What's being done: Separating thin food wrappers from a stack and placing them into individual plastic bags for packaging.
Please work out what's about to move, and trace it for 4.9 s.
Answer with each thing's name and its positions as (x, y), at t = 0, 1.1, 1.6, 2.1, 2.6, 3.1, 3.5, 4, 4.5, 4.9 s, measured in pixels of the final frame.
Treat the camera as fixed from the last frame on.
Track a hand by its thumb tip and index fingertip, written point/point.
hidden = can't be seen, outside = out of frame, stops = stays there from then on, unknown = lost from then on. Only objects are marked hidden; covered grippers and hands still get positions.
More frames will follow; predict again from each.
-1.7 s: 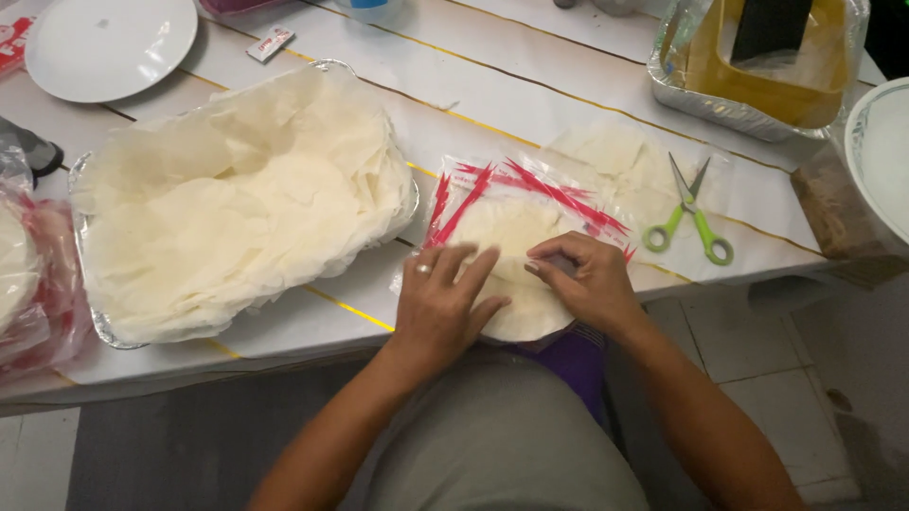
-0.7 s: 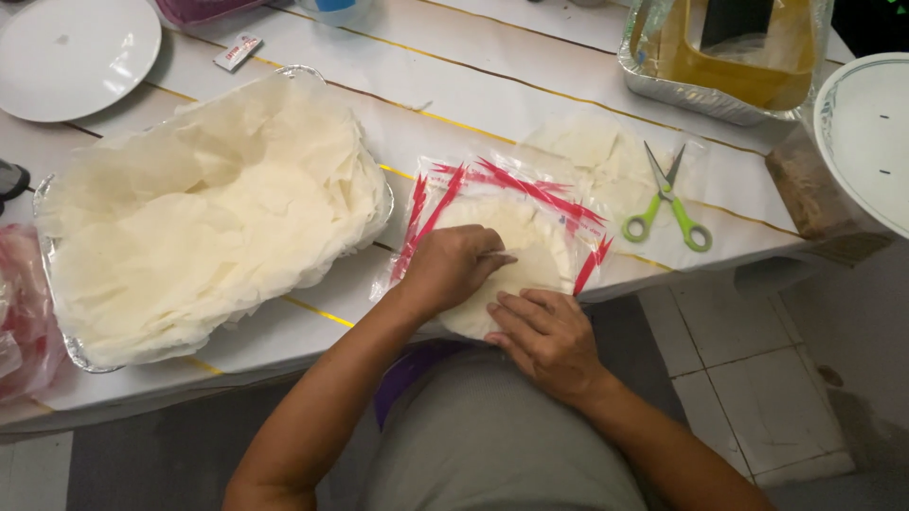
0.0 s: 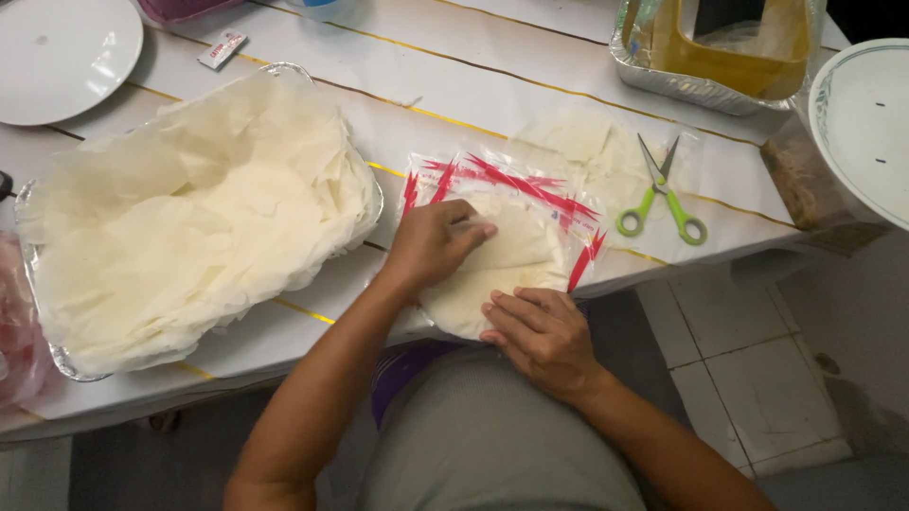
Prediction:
single thin translucent wrapper: (500, 241) (501, 231) (490, 240) (498, 231) (489, 229) (489, 234) (494, 233) (490, 229) stops
left hand: (489, 230)/(478, 222) (480, 200)/(472, 202) (513, 232)/(503, 201) (491, 203)/(490, 199) (462, 187)/(457, 188) (498, 213)/(490, 190) (492, 211)/(495, 203) (469, 200)/(468, 196) (463, 188)/(461, 188) (457, 189)/(456, 189)
right hand: (486, 333)/(486, 311) (495, 327)/(500, 294) (494, 316)/(505, 276) (497, 313)/(508, 277) (495, 312)/(504, 278) (499, 292)/(514, 256) (501, 299)/(513, 260) stops

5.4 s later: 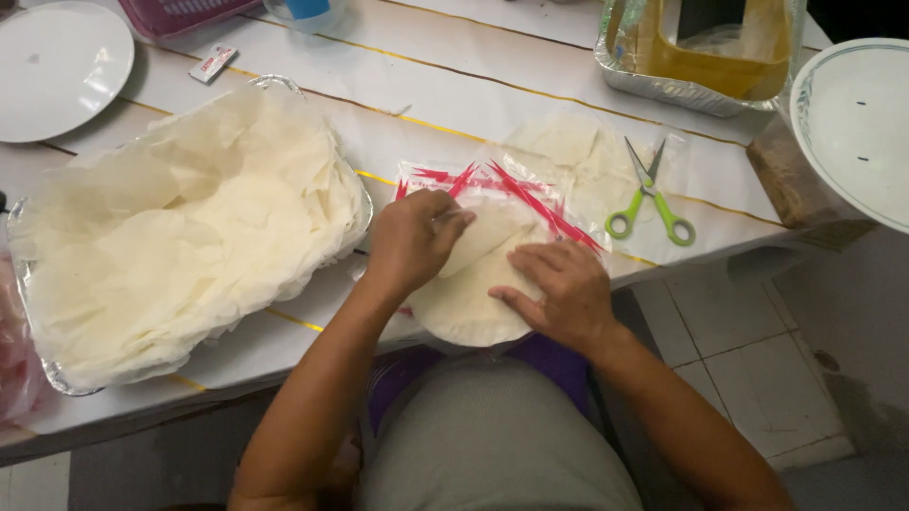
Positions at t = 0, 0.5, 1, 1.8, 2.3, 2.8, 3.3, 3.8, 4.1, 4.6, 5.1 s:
stack of round pale wrappers: (476, 277) (474, 277) (475, 277) (474, 277) (474, 277) (474, 278) (475, 278) (475, 277) (473, 277) (477, 278) (499, 281)
single thin translucent wrapper: (479, 234) (471, 243) (472, 249) (469, 243) (469, 243) (469, 244) (469, 243) (467, 239) (464, 239) (470, 234) (506, 242)
left hand: (463, 219)/(457, 211) (487, 214)/(476, 198) (491, 225)/(469, 212) (461, 207)/(461, 202) (461, 215)/(456, 206) (476, 213)/(473, 206) (464, 206)/(465, 201) (455, 206)/(455, 198) (451, 202)/(450, 193) (462, 198)/(459, 191) (512, 230)/(514, 207)
right hand: (495, 287)/(509, 258) (501, 274)/(513, 252) (506, 272)/(514, 252) (506, 269)/(515, 254) (505, 270)/(512, 253) (498, 266)/(507, 245) (499, 268)/(508, 247) (499, 267)/(508, 246) (498, 268)/(509, 248) (500, 267)/(512, 250) (504, 238)/(506, 221)

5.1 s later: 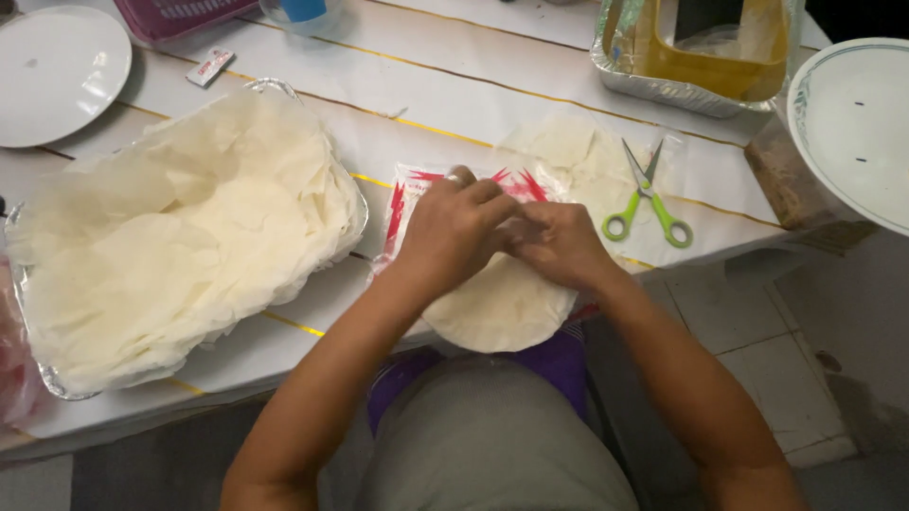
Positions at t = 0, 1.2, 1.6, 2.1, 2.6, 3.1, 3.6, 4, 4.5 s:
stack of round pale wrappers: (497, 284) (482, 266) stops
single thin translucent wrapper: (504, 244) (465, 216) (466, 214) (476, 207) (487, 204) (486, 209) (486, 203) (488, 213) (489, 199)
clear plastic bag with red print: (486, 234) (484, 260) stops
left hand: (510, 232)/(512, 210) (466, 334)/(455, 288) (474, 286)/(465, 283) stops
right hand: (502, 240)/(504, 223) (477, 228)/(483, 208) (460, 208)/(467, 187) (483, 174)/(492, 174) (504, 166)/(512, 170) (478, 184)/(486, 165) (495, 172)/(490, 162) (476, 203)/(478, 185) (498, 167)/(505, 163)

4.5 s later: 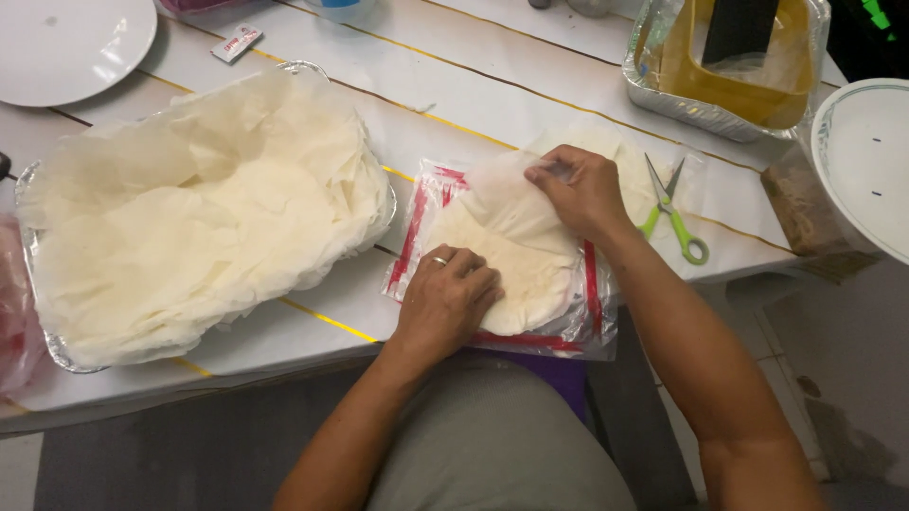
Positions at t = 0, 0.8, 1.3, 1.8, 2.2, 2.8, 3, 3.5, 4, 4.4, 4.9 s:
single thin translucent wrapper: (517, 203) (527, 198) (522, 214) (517, 208) (529, 208) (534, 204) (537, 204) (541, 205) (545, 205) (548, 207) (552, 208)
right hand: (529, 171)/(536, 168) (554, 165)/(559, 168) (526, 215)/(532, 183) (525, 182)/(534, 172) (541, 182)/(550, 180) (554, 174)/(562, 183) (558, 171)/(563, 181) (568, 179)/(574, 190) (574, 180)/(581, 189) (580, 182)/(586, 191) (583, 189)/(589, 198)

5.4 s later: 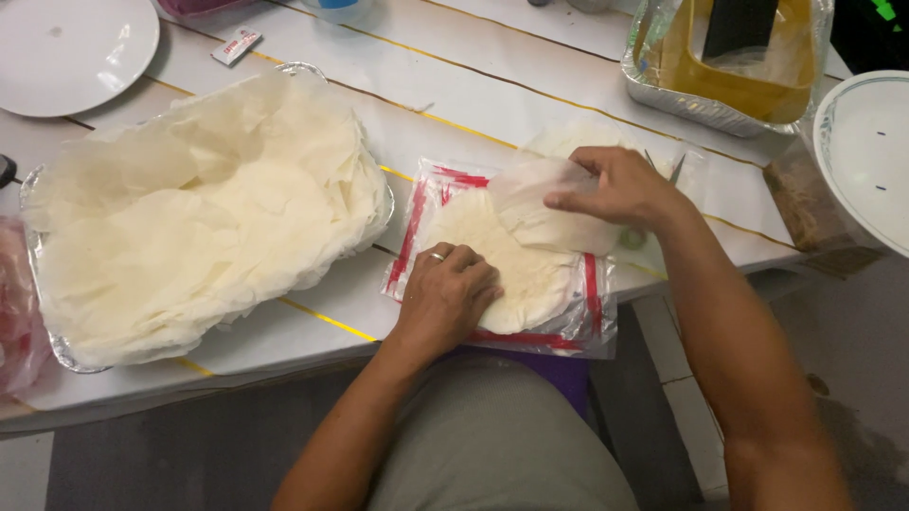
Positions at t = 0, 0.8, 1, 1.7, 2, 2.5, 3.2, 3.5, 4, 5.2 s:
single thin translucent wrapper: (550, 210) (551, 222) (553, 224) (519, 210) (508, 203) (489, 230) (499, 220) (508, 216) (520, 214) (531, 213)
left hand: (494, 291)/(488, 283) (494, 291)/(490, 278) (494, 290)/(490, 279) (471, 228)/(451, 188) (457, 237)/(436, 202) (459, 288)/(443, 268) (467, 282)/(468, 262) stops
right hand: (555, 203)/(568, 181) (547, 197)/(553, 196) (546, 197)/(553, 198) (496, 191)/(502, 184) (489, 181)/(496, 172) (493, 225)/(499, 214) (504, 208)/(508, 197) (516, 200)/(519, 184) (529, 198)/(533, 186) (548, 196)/(554, 197)

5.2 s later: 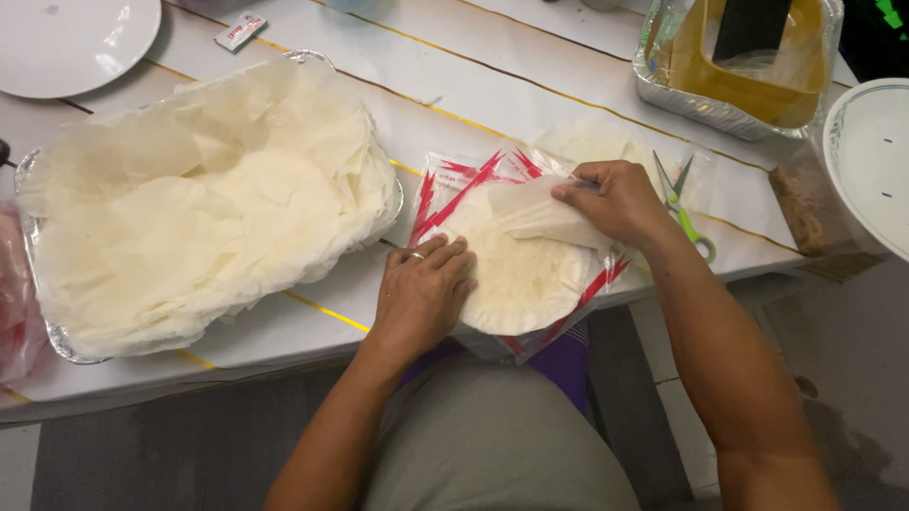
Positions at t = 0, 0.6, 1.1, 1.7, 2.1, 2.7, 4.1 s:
stack of round pale wrappers: (517, 264) (517, 263) (516, 262) (515, 263) (518, 268) (536, 272) (536, 276)
single thin translucent wrapper: (540, 210) (548, 210) (537, 235) (529, 238) (540, 232) (537, 229) (537, 222)
left hand: (473, 281)/(475, 258) (473, 282)/(475, 258) (474, 282)/(476, 259) (473, 253)/(473, 236) (480, 258)/(473, 238) (508, 279)/(484, 268) (507, 288)/(499, 269)
right hand: (557, 193)/(564, 195) (568, 190)/(575, 194) (538, 268)/(544, 257) (515, 275)/(511, 269) (556, 216)/(553, 206) (559, 235)/(556, 205) (541, 200)/(547, 196)

